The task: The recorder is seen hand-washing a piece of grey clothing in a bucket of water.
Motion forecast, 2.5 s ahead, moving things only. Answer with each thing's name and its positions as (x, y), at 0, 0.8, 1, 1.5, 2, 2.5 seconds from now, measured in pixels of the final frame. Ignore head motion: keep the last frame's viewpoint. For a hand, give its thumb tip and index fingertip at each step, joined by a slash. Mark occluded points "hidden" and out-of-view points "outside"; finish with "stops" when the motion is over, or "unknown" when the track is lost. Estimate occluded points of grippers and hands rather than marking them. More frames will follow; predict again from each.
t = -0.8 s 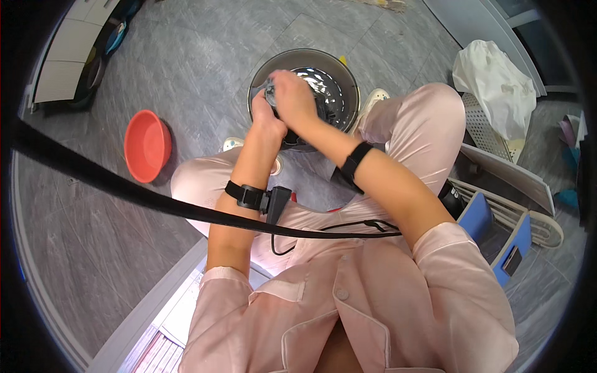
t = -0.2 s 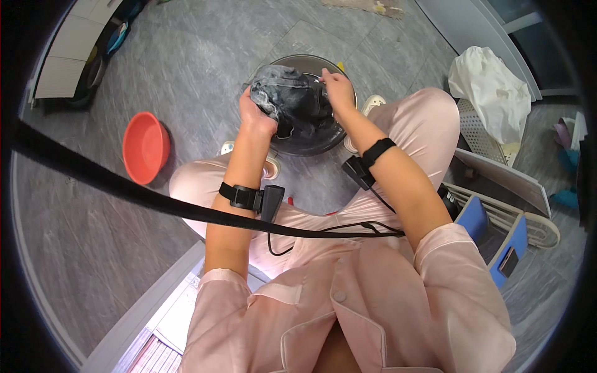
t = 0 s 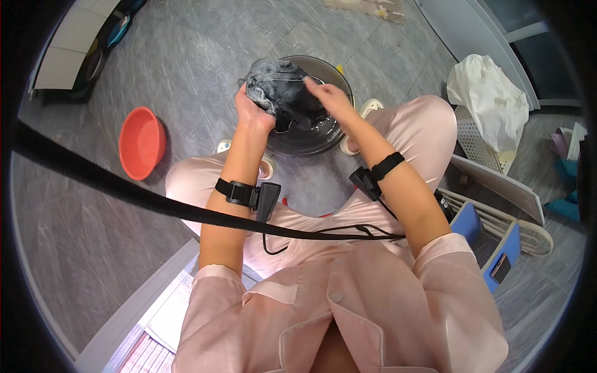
wet dark grey garment: (284, 92) (310, 87) (308, 79) (311, 98) (307, 108) (308, 141)
left hand: (253, 80)/(271, 70) (283, 95)/(281, 108) (304, 86)/(270, 61) (280, 63)/(297, 76) (282, 65)/(308, 67) (285, 74)/(304, 73)
right hand: (307, 81)/(310, 93) (306, 43)/(304, 49) (286, 51)/(287, 58) (298, 41)/(301, 47) (293, 55)/(294, 46) (282, 73)/(278, 68)

